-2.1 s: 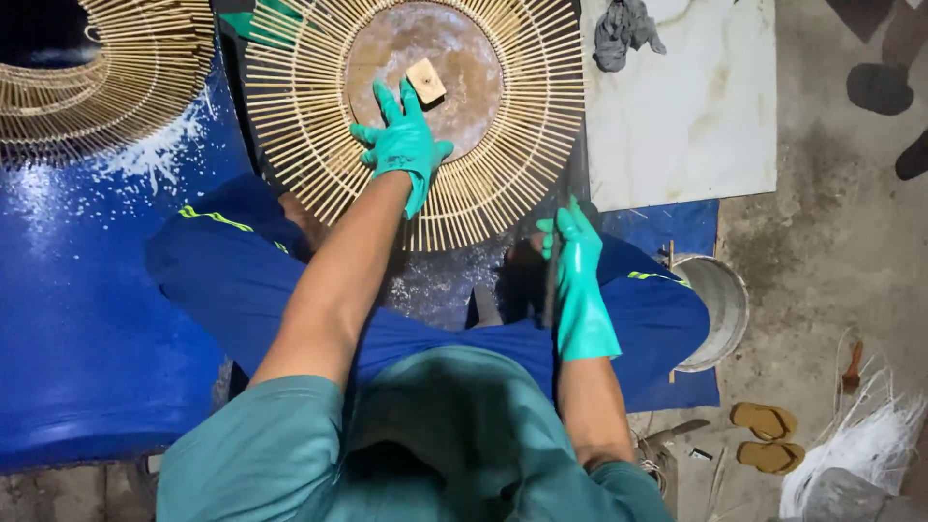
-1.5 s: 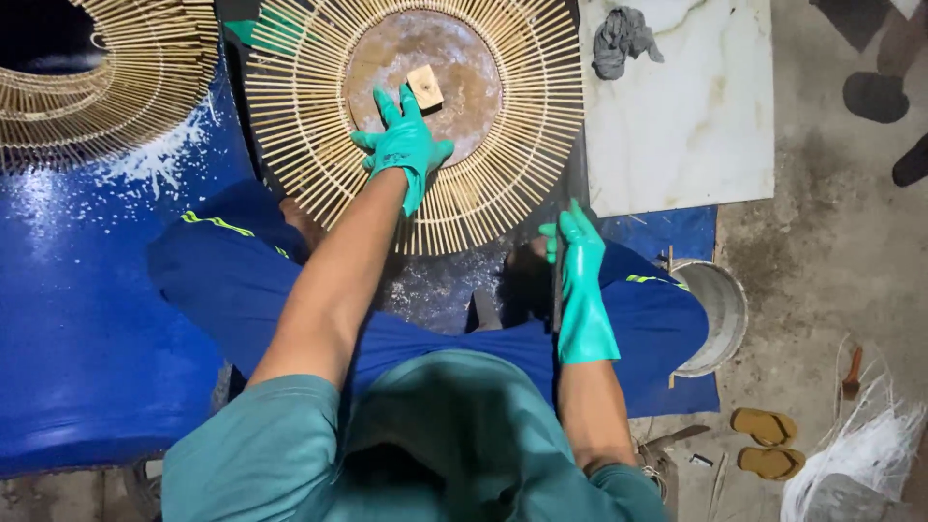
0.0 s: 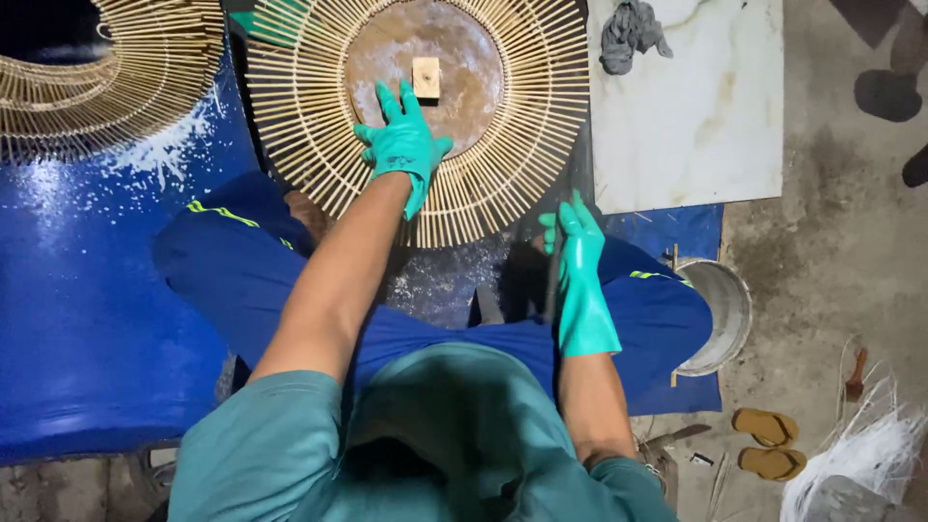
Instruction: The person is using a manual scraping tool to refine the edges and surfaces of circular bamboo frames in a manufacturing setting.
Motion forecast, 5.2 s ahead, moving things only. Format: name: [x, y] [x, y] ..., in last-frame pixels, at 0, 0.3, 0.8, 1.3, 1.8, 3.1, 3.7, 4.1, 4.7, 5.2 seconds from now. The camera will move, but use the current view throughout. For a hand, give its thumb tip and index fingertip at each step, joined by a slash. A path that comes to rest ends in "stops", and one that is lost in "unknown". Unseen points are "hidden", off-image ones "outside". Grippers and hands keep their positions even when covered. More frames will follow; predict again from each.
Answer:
long dark metal scraping tool: [558, 242] [550, 255] [548, 257] [557, 236] [557, 251] [556, 242] stops
left hand: [450, 146]/[402, 80] [455, 136]/[397, 79] [455, 139]/[396, 83] [452, 146]/[401, 88] [452, 149]/[396, 83] [454, 149]/[398, 88] [450, 149]/[397, 89] [444, 151]/[401, 87] [445, 149]/[400, 84] [428, 135]/[401, 88]
right hand: [565, 208]/[574, 190] [554, 233]/[557, 217] [553, 231]/[559, 215] [562, 219]/[576, 202] [562, 218]/[570, 200] [561, 209]/[572, 189] [557, 211]/[567, 193] [559, 210]/[568, 191] stops

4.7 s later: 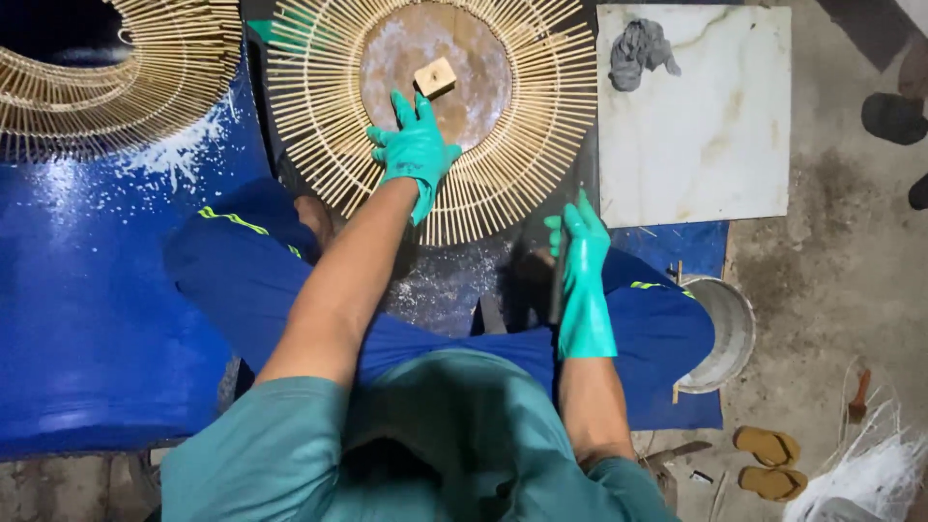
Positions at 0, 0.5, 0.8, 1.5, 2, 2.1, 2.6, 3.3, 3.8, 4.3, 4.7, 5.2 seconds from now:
circular bamboo spoke frame with center disc and wooden block: [435, 80] [440, 88] [438, 82] [438, 82] [437, 82] [438, 82] [442, 81] [443, 84] [444, 81] [448, 81] [454, 86] [450, 79]
left hand: [460, 156]/[418, 93] [443, 143]/[419, 97] [466, 159]/[421, 101] [462, 157]/[419, 95] [469, 156]/[424, 99] [469, 156]/[426, 101] [464, 161]/[428, 97] [465, 159]/[426, 95] [468, 158]/[427, 94] [469, 158]/[430, 95] [462, 162]/[433, 97] [469, 153]/[432, 95]

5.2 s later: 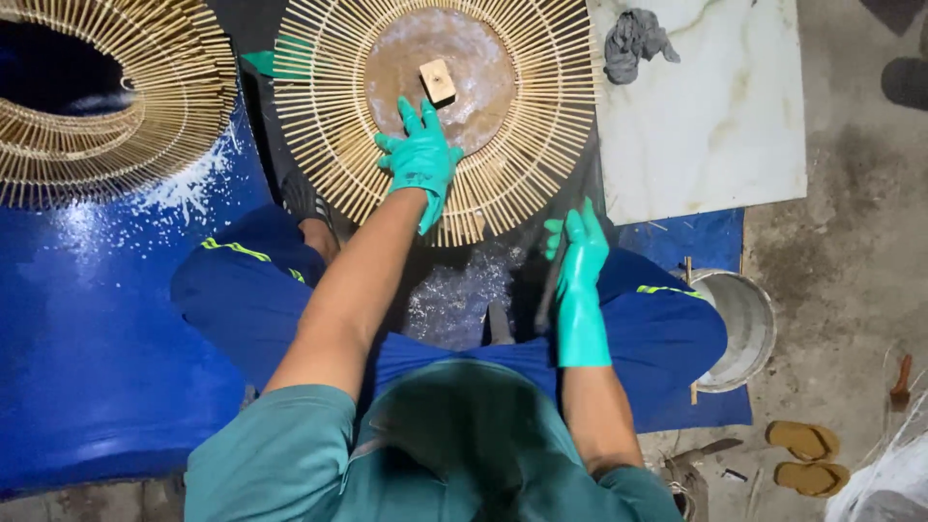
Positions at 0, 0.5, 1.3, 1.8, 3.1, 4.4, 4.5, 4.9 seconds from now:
long dark metal scraping tool: [561, 249] [561, 257] [564, 251] [577, 247] [580, 236] [566, 258] [579, 238] [580, 240]
right hand: [572, 216]/[585, 199] [564, 228]/[572, 212] [569, 217]/[583, 198] [582, 215]/[595, 196] [586, 211]/[604, 193] [568, 226]/[581, 209] [584, 221]/[600, 207] [582, 224]/[598, 205]

